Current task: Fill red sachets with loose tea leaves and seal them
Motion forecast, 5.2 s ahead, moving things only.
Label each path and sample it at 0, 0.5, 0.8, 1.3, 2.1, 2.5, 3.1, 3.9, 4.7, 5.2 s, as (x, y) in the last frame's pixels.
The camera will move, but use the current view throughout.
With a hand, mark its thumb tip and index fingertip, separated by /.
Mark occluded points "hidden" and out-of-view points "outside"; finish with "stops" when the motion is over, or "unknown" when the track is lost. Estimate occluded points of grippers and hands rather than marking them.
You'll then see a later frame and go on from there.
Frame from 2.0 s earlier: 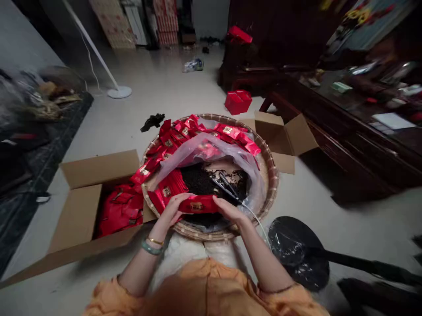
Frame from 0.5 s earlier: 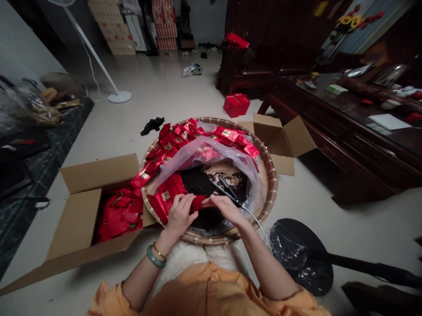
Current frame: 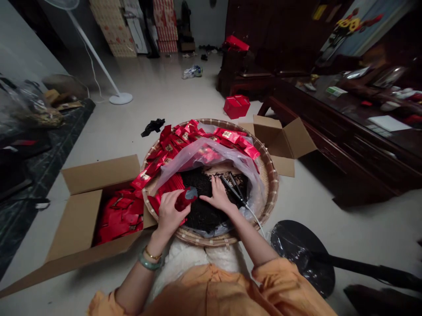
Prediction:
red foil sachet: (185, 198) (186, 196) (187, 195) (190, 194) (207, 193) (205, 192) (203, 192) (196, 192) (198, 190) (199, 189)
handful of loose tea leaves: hidden hidden hidden (216, 191) (222, 180) (214, 184) hidden hidden hidden hidden
left hand: (187, 202)/(185, 191) (187, 200)/(185, 189) (188, 199)/(186, 188) (192, 198)/(190, 188) (209, 197)/(207, 186) (208, 196)/(206, 185) (206, 196)/(201, 184) (203, 196)/(197, 185) (204, 194)/(198, 182) (204, 194)/(197, 182)
right hand: (201, 197)/(211, 176) (194, 195)/(197, 181) (200, 193)/(200, 187) (222, 179)/(214, 181) (237, 167)/(226, 169) (231, 171)/(216, 173) (228, 175)/(221, 172) (209, 203)/(207, 195) (216, 185)/(215, 180) (205, 195)/(204, 178)

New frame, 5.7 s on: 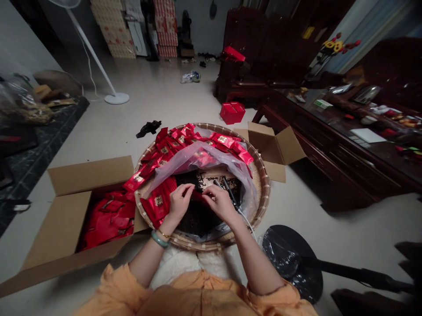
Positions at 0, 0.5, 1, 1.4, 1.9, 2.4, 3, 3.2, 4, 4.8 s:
red foil sachet: (197, 197) (199, 209) (202, 204) (202, 208) (202, 209) (200, 206) (199, 203) (198, 203) (202, 216) (198, 210)
left hand: (192, 188)/(194, 186) (206, 199)/(204, 197) (207, 218)/(206, 204) (205, 221)/(204, 205) (205, 220)/(203, 211) (204, 216)/(201, 207) (205, 213)/(202, 203) (205, 212)/(203, 199) (200, 194)/(203, 199) (206, 211)/(205, 205)
right hand: (204, 196)/(201, 197) (207, 192)/(205, 190) (212, 196)/(209, 198) (212, 208)/(204, 201) (206, 210)/(203, 206) (207, 199)/(206, 198) (209, 191)/(206, 189) (202, 201)/(198, 198) (205, 192)/(202, 190) (204, 193)/(204, 192)

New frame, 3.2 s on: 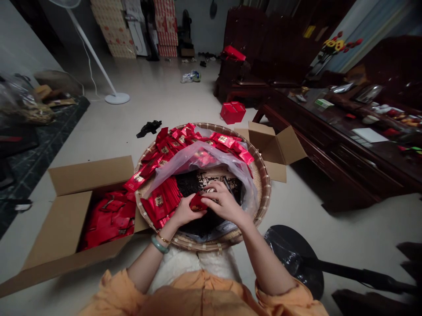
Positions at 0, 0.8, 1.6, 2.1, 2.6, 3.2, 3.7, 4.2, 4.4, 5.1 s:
red foil sachet: (198, 203) (203, 216) (198, 210) (200, 203) (200, 208) (202, 216) (202, 211) (197, 208) (198, 209) (199, 214)
black corded heat sealer: (225, 188) (225, 188) (225, 188) (225, 188) (225, 188) (225, 188) (227, 191) (225, 184) (213, 190) (207, 193)
left hand: (206, 212)/(204, 199) (200, 194)/(203, 199) (206, 211)/(205, 205) (206, 214)/(204, 204) (207, 219)/(206, 211) (213, 213)/(211, 214) (198, 198)/(209, 211) (193, 196)/(205, 207) (195, 195)/(206, 208) (196, 198)/(207, 214)
right hand: (202, 201)/(198, 198) (206, 192)/(202, 190) (204, 193)/(205, 192) (200, 200)/(203, 193) (199, 207)/(202, 210) (195, 194)/(205, 200) (216, 180)/(215, 182) (222, 188)/(224, 180) (215, 193)/(210, 189) (207, 195)/(212, 199)

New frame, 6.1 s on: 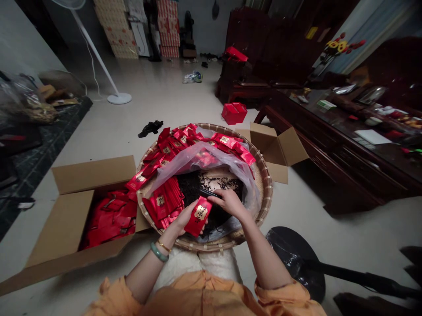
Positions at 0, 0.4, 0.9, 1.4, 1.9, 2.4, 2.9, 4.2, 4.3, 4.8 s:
red foil sachet: (198, 216) (199, 216) (195, 209) (200, 215) (200, 213) (217, 146) (224, 143) stops
red foil sachet: hidden hidden hidden hidden (159, 203) (159, 202) (160, 202) (192, 198) (194, 201) (196, 205)
black corded heat sealer: (210, 193) (210, 194) (216, 187) (219, 191) (222, 197) (229, 206) stops
left hand: (198, 198)/(208, 217) (197, 199)/(207, 218) (192, 197)/(203, 210) (199, 199)/(208, 217) (197, 199)/(208, 215) (172, 198)/(167, 192) (172, 201)/(166, 192) (184, 208)/(183, 199) (185, 209)/(185, 201) (192, 212)/(190, 204)
right hand: (209, 198)/(212, 200) (209, 199)/(213, 201) (216, 191)/(217, 189) (205, 189)/(207, 192) (206, 188)/(206, 198) (227, 166)/(229, 162) (195, 193)/(193, 190) (204, 192)/(206, 180) stops

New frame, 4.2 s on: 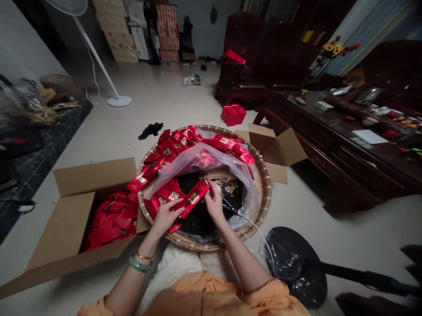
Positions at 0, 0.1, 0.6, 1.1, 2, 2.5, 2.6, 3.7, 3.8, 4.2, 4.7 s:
red foil sachet: (193, 198) (195, 201) (197, 205) (197, 212) (195, 208) (194, 210) (192, 209) (199, 206) (198, 202) (199, 209) (199, 208)
left hand: (185, 208)/(184, 199) (186, 209)/(186, 202) (193, 212)/(191, 204) (199, 213)/(197, 201) (195, 211)/(195, 203) (192, 212)/(194, 203) (191, 209)/(190, 203) (176, 190)/(185, 189) (181, 193)/(185, 190) (184, 198)/(187, 198) (195, 217)/(197, 201)
right hand: (205, 193)/(206, 180) (205, 193)/(206, 181) (207, 194)/(206, 183) (204, 196)/(201, 189) (205, 197)/(200, 191) (201, 197)/(201, 200) (203, 199)/(201, 202) (213, 200)/(205, 202) (211, 203)/(203, 201) (213, 203)/(205, 206) (213, 201)/(201, 207)

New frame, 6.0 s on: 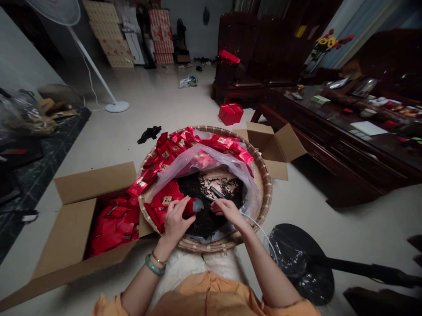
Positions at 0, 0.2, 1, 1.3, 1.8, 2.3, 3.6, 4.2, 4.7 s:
red foil sachet: (191, 207) (188, 207) (184, 205) (182, 203) (181, 202) (182, 201) (197, 202) stops
black corded heat sealer: (220, 196) (224, 192) (230, 189) stops
handful of loose tea leaves: hidden hidden hidden hidden hidden hidden (218, 189) (206, 190) hidden
left hand: (192, 212)/(192, 197) (190, 210)/(188, 197) (188, 208)/(184, 196) (185, 206)/(181, 194) (184, 205)/(179, 193) (185, 204)/(180, 193) (199, 205)/(195, 193) stops
right hand: (216, 199)/(211, 206) (214, 199)/(212, 195) (192, 206)/(193, 186) (190, 208)/(189, 191) (206, 188)/(204, 177) (189, 201)/(187, 184) (222, 180)/(219, 180) (221, 177)/(206, 178) (206, 205)/(207, 193)

